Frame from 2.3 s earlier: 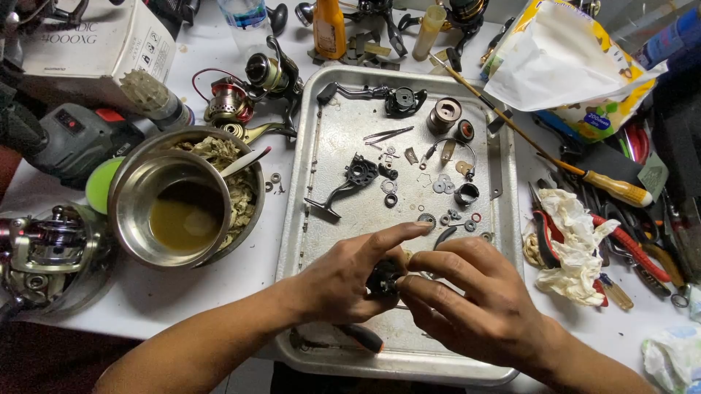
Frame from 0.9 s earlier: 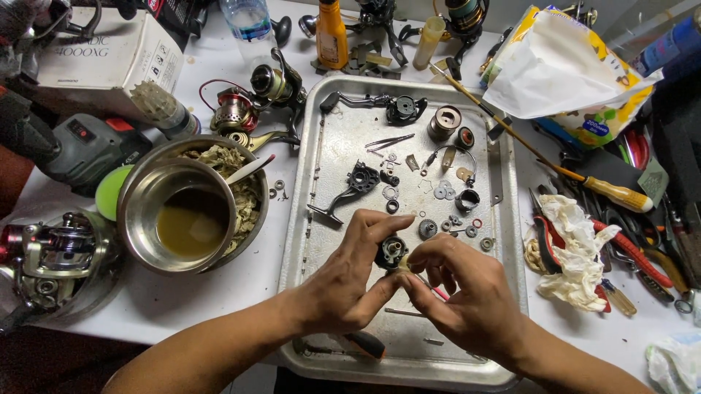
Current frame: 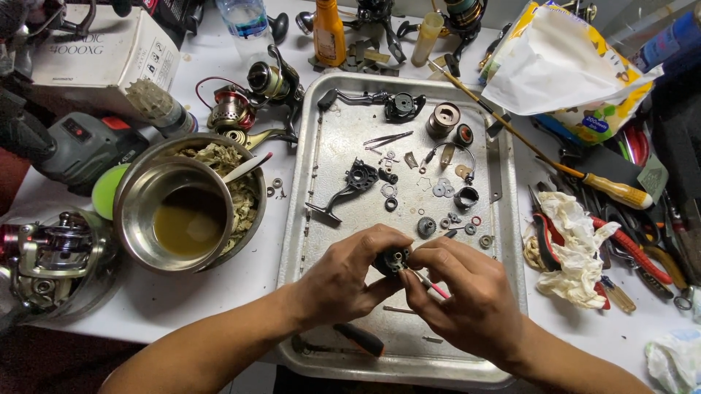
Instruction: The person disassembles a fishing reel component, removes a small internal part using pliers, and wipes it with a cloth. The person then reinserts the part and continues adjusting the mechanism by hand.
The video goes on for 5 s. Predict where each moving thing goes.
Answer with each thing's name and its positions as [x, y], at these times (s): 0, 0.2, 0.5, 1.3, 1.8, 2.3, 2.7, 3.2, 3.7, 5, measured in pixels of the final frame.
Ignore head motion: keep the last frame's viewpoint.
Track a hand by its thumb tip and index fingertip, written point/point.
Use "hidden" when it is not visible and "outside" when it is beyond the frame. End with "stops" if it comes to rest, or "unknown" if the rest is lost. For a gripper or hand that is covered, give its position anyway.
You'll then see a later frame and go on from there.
black fishing reel body with brass gear: [391, 260] [392, 260] [390, 260] [395, 270] [392, 269] [389, 272] [387, 271] [387, 269] [387, 267] [401, 231]
left hand: [408, 280]/[407, 241] [404, 287]/[412, 243] [399, 286]/[414, 247] [397, 288]/[412, 263] [402, 287]/[416, 260] [407, 288]/[419, 272] [401, 288]/[420, 275] [401, 289]/[418, 276] [398, 284]/[420, 265] [410, 240]/[422, 235]
right hand: [403, 274]/[413, 264] [404, 275]/[413, 266] [409, 275]/[414, 263] [410, 273]/[411, 263] [415, 274]/[411, 261] [419, 279]/[407, 258] [412, 277]/[395, 249] [405, 275]/[404, 259] [407, 278]/[402, 259] [419, 223]/[428, 220]

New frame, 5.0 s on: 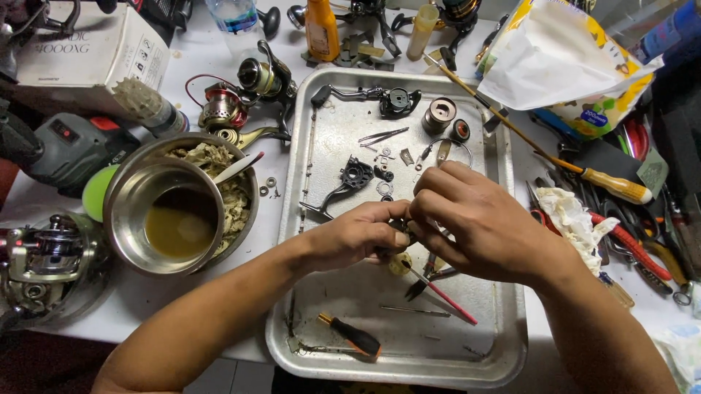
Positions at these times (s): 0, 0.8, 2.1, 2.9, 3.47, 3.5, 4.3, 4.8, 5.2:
right hand: [412, 224]/[422, 220] [397, 229]/[421, 228] [411, 233]/[413, 224] [402, 230]/[409, 225] [399, 233]/[409, 221] [398, 235]/[408, 219] [408, 230]/[412, 224] [410, 232]/[407, 223] [403, 247]/[423, 220]

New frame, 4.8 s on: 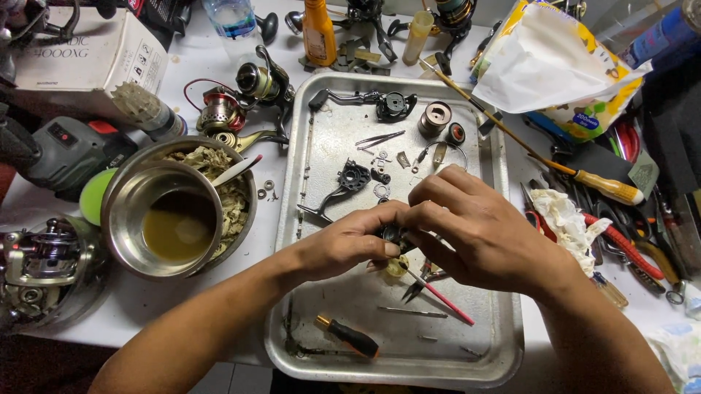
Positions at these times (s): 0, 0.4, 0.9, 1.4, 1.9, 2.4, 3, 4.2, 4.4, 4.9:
black fishing reel body with brass gear: [391, 235] [393, 235] [388, 220] [383, 228] [386, 236] [383, 229] [385, 227] stops
left hand: [395, 250]/[416, 237] [398, 252]/[422, 236] [386, 238]/[413, 220] [390, 254]/[407, 212] [386, 265]/[399, 215] [394, 252]/[404, 203] [397, 248]/[405, 203] [393, 248]/[409, 207] stops
right hand: [407, 232]/[405, 223] [401, 246]/[420, 221] [424, 230]/[435, 212] [404, 241]/[418, 234] [405, 242]/[409, 231] [407, 240]/[414, 232] [414, 229]/[415, 229] [411, 235]/[414, 231] stops

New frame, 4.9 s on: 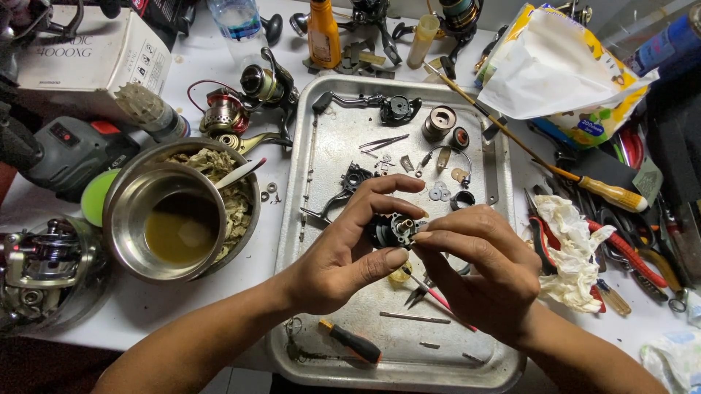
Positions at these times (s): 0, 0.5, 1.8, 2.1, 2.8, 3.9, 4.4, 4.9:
left hand: [400, 255]/[419, 215] [401, 257]/[418, 217] [396, 252]/[422, 218] [397, 252]/[420, 218] [399, 254]/[417, 215] [411, 264]/[414, 220] [412, 262]/[413, 220] [403, 251]/[420, 210]
right hand: [417, 243]/[423, 239] [418, 241]/[425, 237] [419, 245]/[418, 239] [416, 242]/[422, 238] [417, 241]/[422, 238] [423, 241]/[429, 241] [420, 245]/[428, 240] [432, 242]/[443, 231]

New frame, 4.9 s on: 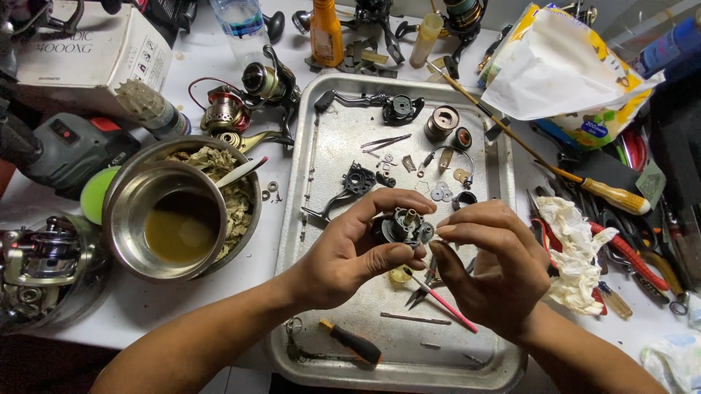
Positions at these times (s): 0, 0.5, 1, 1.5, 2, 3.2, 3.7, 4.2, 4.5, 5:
black fishing reel body with brass gear: [402, 229] [408, 240] [405, 248] [408, 262] [430, 253] [424, 271] stops
left hand: [406, 253]/[423, 212] [402, 246]/[436, 227] [394, 247]/[415, 229] [397, 263]/[425, 194] [408, 256]/[414, 182] [414, 274]/[418, 259] [416, 271]/[419, 259] stops
right hand: [436, 244]/[447, 233] [435, 240]/[443, 233] [418, 254]/[431, 233] [412, 283]/[406, 234] [420, 275]/[420, 236] [413, 296]/[424, 265] [413, 295]/[421, 266] stops

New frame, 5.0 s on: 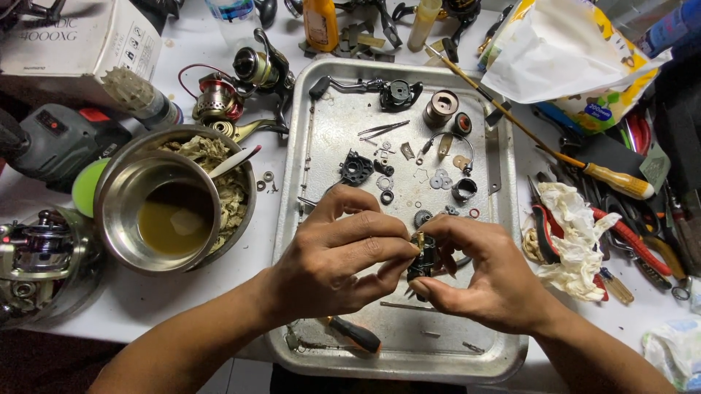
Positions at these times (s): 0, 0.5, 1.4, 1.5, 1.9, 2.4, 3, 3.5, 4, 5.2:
left hand: [412, 256]/[414, 249] [414, 254]/[414, 251] [412, 257]/[416, 248] [414, 257]/[417, 248] [415, 259]/[415, 250] [413, 256]/[415, 250] [409, 252]/[410, 250] [411, 259]/[413, 244] [411, 266]/[414, 248] [422, 275]/[421, 255]
right hand: [410, 283]/[413, 254] [409, 284]/[409, 251] [408, 280]/[419, 254] [408, 281]/[418, 253] [408, 280]/[421, 254] [410, 280]/[417, 256] [409, 280]/[418, 256] [416, 279]/[407, 245] [418, 273]/[415, 244] [431, 269]/[424, 241]

